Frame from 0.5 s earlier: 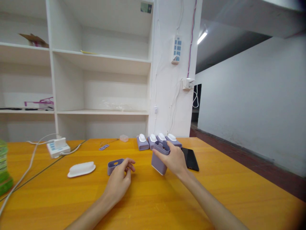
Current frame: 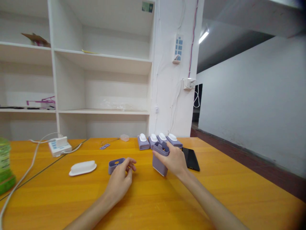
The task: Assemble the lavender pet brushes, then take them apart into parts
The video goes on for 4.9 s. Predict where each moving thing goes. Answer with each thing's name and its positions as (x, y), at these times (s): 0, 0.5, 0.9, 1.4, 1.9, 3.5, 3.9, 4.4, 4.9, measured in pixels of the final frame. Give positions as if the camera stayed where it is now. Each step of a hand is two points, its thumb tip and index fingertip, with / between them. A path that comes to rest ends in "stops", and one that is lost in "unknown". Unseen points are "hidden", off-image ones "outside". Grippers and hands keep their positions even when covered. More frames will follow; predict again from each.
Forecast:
lavender pet brush body: (161, 159) (161, 159) (161, 160) (161, 160) (136, 191) (138, 183) (165, 146) (161, 157) (160, 160)
left hand: (131, 169)/(136, 164) (131, 169)/(136, 165) (131, 169)/(136, 165) (131, 170)/(136, 165) (127, 169)/(130, 162) (128, 171)/(131, 163) (126, 173)/(131, 162) stops
right hand: (156, 151)/(164, 152) (156, 151)/(164, 152) (156, 151)/(164, 152) (156, 151)/(163, 152) (129, 173)/(135, 168) (135, 167)/(144, 162) (163, 139)/(170, 141) (156, 148)/(165, 149) (155, 150)/(163, 152)

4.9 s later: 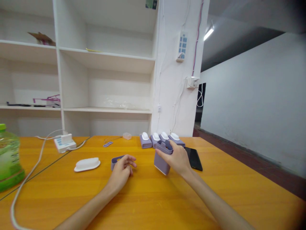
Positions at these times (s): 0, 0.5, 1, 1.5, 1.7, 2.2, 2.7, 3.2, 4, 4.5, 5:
lavender pet brush body: (163, 158) (162, 160) (162, 161) (162, 159) (165, 158) (160, 161) (154, 171) (141, 190) (143, 184) (147, 175) (158, 152)
right hand: (158, 149)/(166, 150) (157, 151)/(166, 152) (157, 151)/(166, 153) (157, 150)/(166, 152) (160, 150)/(168, 150) (154, 150)/(161, 150) (151, 154)/(154, 154) (137, 169)/(140, 168) (140, 165)/(142, 165) (145, 158)/(148, 159) (155, 154)/(159, 150)

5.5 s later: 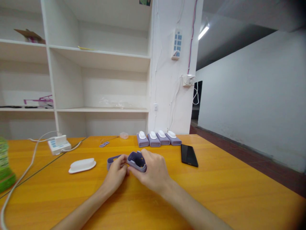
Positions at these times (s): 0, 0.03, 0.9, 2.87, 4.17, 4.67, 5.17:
lavender pet brush body: (137, 162) (139, 159) (145, 159) (137, 174) (154, 163) (145, 170) (144, 173)
clear plastic brush cover: (124, 135) (124, 135) (124, 135) hidden (136, 163) (132, 163) (133, 164)
left hand: (128, 169)/(132, 161) (127, 169)/(132, 161) (129, 167)/(133, 161) (133, 142)/(133, 140) (136, 158)/(133, 164) stops
right hand: (131, 166)/(139, 161) (135, 162)/(142, 158) (141, 163)/(147, 159) (135, 185)/(139, 172) (160, 174)/(154, 157) (149, 185)/(144, 164) (149, 190)/(142, 166)

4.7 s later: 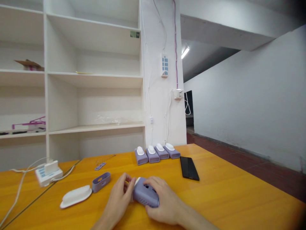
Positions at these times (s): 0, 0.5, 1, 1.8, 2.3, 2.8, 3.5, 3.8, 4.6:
lavender pet brush body: (146, 193) (145, 197) (145, 197) (145, 198) (142, 196) (141, 197) (148, 188) (147, 190) (141, 198)
lavender oval end cap: (101, 182) (101, 182) (101, 182) (101, 182) (101, 182) (120, 179) (119, 183) stops
clear plastic brush cover: (132, 187) (133, 188) (134, 187) (135, 188) (134, 184) (133, 184) (144, 176) (142, 178) (136, 184)
long metal coil spring: (103, 160) (103, 160) (103, 160) (103, 160) (103, 160) (103, 160) hidden hidden (105, 175)
left hand: (135, 179)/(133, 186) (135, 179)/(135, 184) (135, 183)/(137, 190) (132, 189)/(138, 182) (118, 180)/(121, 170) (122, 170)/(121, 165) (112, 163)/(110, 159) (112, 173)/(111, 168) (99, 184)/(102, 180)
right hand: (151, 210)/(144, 186) (152, 216)/(143, 189) (147, 219)/(142, 190) (148, 219)/(142, 190) (139, 215)/(143, 187) (144, 213)/(144, 184) (147, 200)/(150, 185) (148, 202)/(150, 183) (145, 203)/(145, 183)

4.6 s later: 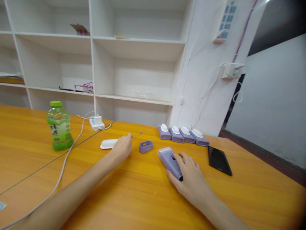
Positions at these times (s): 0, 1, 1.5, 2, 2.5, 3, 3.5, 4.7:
lavender pet brush body: (171, 164) (184, 159) stops
clear plastic brush cover: (164, 151) (170, 149) stops
flat lavender slotted plate: hidden (169, 179) (162, 173) (169, 170) (168, 163) (169, 160) (171, 162) (171, 164)
long metal coil spring: (136, 135) (182, 157) (181, 159) (182, 158) (193, 176) (196, 172) (191, 189) (198, 182)
left hand: (132, 140)/(134, 138) (178, 181)/(179, 165) (170, 164)/(167, 161) (173, 177)/(171, 161) (174, 167)/(171, 153) (173, 167)/(173, 151) (172, 167)/(174, 154) (172, 170)/(176, 158)
right hand: (172, 169)/(173, 153) (177, 158)/(174, 162) (177, 162)/(173, 164) (176, 162)/(174, 160) (174, 171)/(171, 168) (171, 167)/(172, 160) (176, 172)/(170, 163) (176, 169)/(175, 164)

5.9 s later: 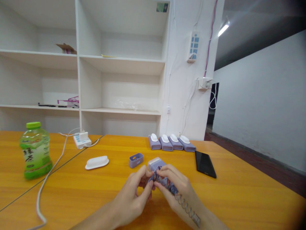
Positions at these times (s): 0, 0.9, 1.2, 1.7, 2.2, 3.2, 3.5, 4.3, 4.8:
lavender oval end cap: (136, 160) (136, 160) (136, 160) (136, 160) (136, 160) (136, 160) (138, 159) (150, 157) (163, 163)
flat lavender slotted plate: (153, 177) (153, 180) (153, 181) (150, 186) (153, 181) (155, 194) (159, 205) (160, 205) (162, 204)
long metal coil spring: (178, 198) (170, 195) (173, 192) (167, 204) (172, 194) (162, 175) (160, 187) (161, 183) (162, 186)
left hand: (155, 182)/(154, 186) (158, 179)/(156, 183) (159, 180)/(157, 182) (152, 186)/(151, 186) (157, 180)/(158, 180) (155, 188)/(152, 186) (142, 164)/(139, 168) (142, 162)/(149, 152) (150, 167)/(161, 160)
right hand: (159, 183)/(156, 179) (161, 186)/(153, 176) (163, 186)/(154, 178) (159, 191)/(150, 182) (163, 187)/(154, 176) (160, 174)/(159, 174) (156, 180)/(158, 182) (169, 167)/(162, 164) (171, 161)/(166, 151)

